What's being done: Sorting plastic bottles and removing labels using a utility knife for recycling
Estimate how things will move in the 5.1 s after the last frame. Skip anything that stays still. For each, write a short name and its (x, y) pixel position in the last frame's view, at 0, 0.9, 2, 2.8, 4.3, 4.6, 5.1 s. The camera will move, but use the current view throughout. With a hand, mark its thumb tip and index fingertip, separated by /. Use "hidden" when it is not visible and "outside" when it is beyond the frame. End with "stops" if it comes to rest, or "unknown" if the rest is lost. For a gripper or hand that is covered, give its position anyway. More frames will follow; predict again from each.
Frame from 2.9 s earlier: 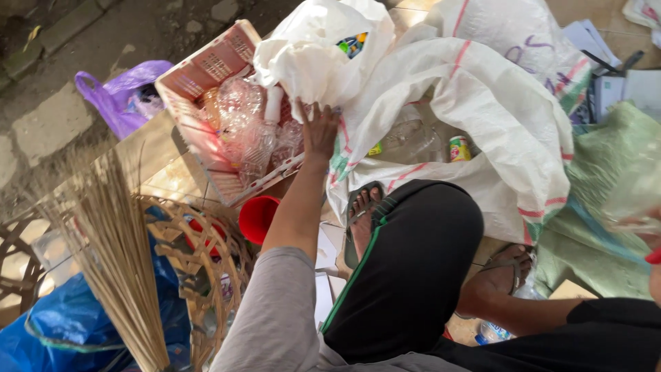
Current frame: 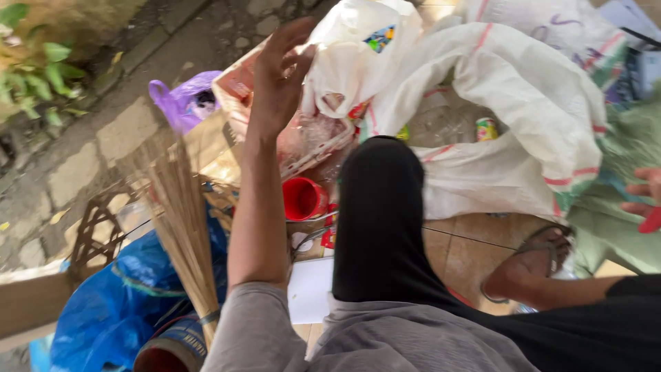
clear plastic bottle with green neck ring: hidden hidden hidden hidden (544, 187) (552, 197) (646, 158)
yellow-green bottle label: hidden hidden hidden hidden (551, 172) (565, 183) outside
stack of printed plastic cups: (485, 129) (485, 129) (448, 115) (657, 124) (587, 128) stops
clear unlabeled plastic bottle: hidden hidden hidden (592, 190) (602, 164) stops
left hand: (317, 55)/(311, 29) (433, 134)/(425, 122) (436, 127)/(440, 105) (635, 153)/(612, 138) (522, 212)/(545, 212) (520, 220)/(534, 223) (565, 198)/(579, 220)

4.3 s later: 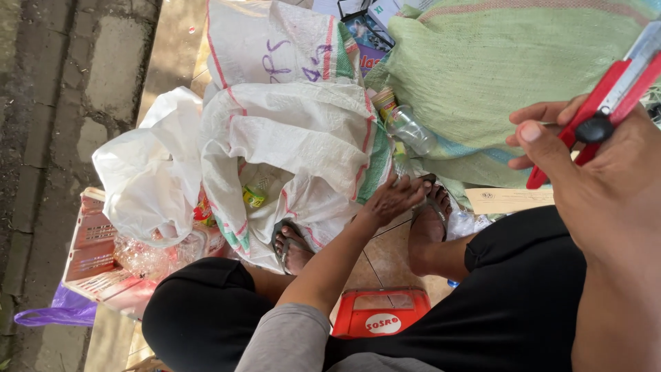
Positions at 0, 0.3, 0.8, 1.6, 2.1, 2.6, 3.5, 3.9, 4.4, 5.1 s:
red utility knife: (604, 109) (565, 106) (438, 133) (361, 191) (350, 207) (336, 216) (334, 226) (328, 220) (354, 204) (377, 207)
clear plastic bottle with green neck ring: (405, 165) (406, 182) (381, 180) (354, 240) (336, 227) (317, 227) (301, 227) (307, 213) (320, 223) (350, 208)
yellow-green bottle label: (400, 151) (405, 165) (376, 155) (336, 217) (327, 214) (303, 212) (288, 210) (292, 192) (307, 207) (281, 182)
left hand: (408, 195)/(420, 186) (402, 216)/(409, 215) (364, 245)/(389, 254) (312, 214)/(320, 194) (320, 210)/(313, 191) (284, 210)/(288, 197) (269, 207)/(277, 196) (275, 198)/(281, 185) (272, 217)/(297, 190) (251, 203)/(267, 192)
right hand: (527, 129)/(557, 121) (493, 129)/(516, 127) (388, 176)/(427, 152) (341, 238)/(365, 200) (323, 248)/(355, 208) (334, 229)/(352, 224) (341, 242)/(355, 237) (336, 237)/(350, 230) (323, 252)/(350, 208) (375, 254)/(352, 218)

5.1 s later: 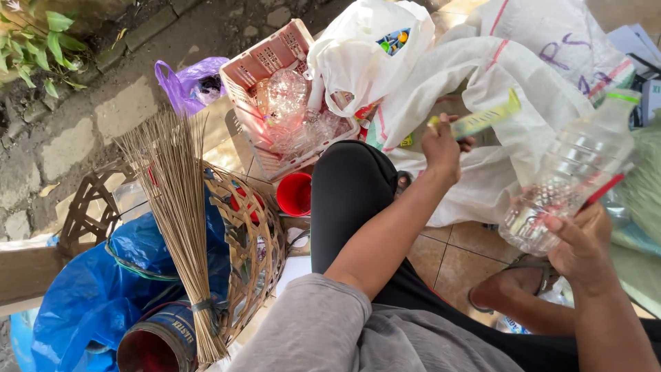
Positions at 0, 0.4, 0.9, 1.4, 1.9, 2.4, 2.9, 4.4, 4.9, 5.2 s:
red utility knife: (601, 192) (633, 187) (606, 212) (605, 206) (600, 193) (593, 194) (588, 193) (502, 215) (483, 240) (476, 243)
clear plastic bottle with green neck ring: (568, 176) (593, 173) (574, 192) (575, 185) (572, 173) (560, 178) (548, 175) (447, 232) stops
yellow-green bottle label: (480, 118) (368, 30) (345, 143) (364, 141) (367, 120) (361, 137) hidden hidden hidden hidden
left hand: (440, 111)/(455, 116) (368, 41)/(362, 26) (362, 150)/(355, 152) (366, 151)/(364, 132) (378, 133)/(373, 111) (378, 151)/(371, 139) (379, 127)/(372, 113) (416, 226)/(432, 204) stops
right hand: (551, 225)/(548, 186) (577, 212)/(585, 178) (583, 214)/(591, 185) (575, 213)/(578, 214) (554, 214)/(566, 188) (539, 219)/(553, 200) (525, 213)/(568, 196) (501, 226)/(511, 231) (486, 261)/(493, 255) (489, 268)/(488, 262)

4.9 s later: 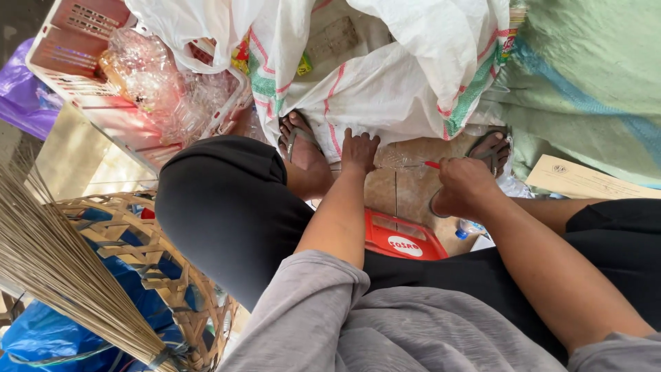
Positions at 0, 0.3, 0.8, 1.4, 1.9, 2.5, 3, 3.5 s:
red utility knife: (434, 165) (428, 169) (425, 172) (408, 163) (416, 161) (390, 166) (434, 143) (648, 176)
left hand: (371, 168)/(373, 141) (370, 167)/(374, 142) (368, 168)/(372, 139) (365, 169)/(371, 140) (376, 173)/(378, 146) (375, 178)/(377, 151) (372, 181)/(378, 157) (365, 174)/(372, 170)
right hand: (443, 187)/(449, 178) (448, 192)/(446, 185) (438, 178)/(442, 182) (422, 162)/(424, 168) (422, 166)/(434, 168) (406, 169)/(406, 173) (443, 154)/(454, 162) (629, 203)/(632, 183)

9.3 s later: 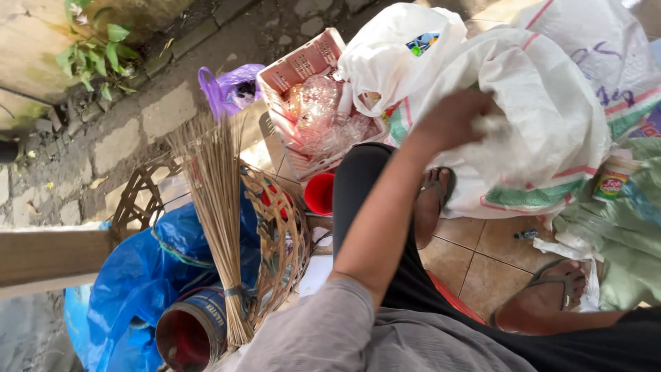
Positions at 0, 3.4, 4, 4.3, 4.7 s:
red utility knife: hidden hidden outside outside (598, 166)
dirt-speckled bottle with yellow label: hidden (462, 98) (542, 143) (567, 106) (510, 59)
left hand: (483, 138)/(489, 107) (469, 95)/(459, 97) (510, 158)/(538, 110) (535, 130)/(555, 60) (509, 26)/(529, 32)

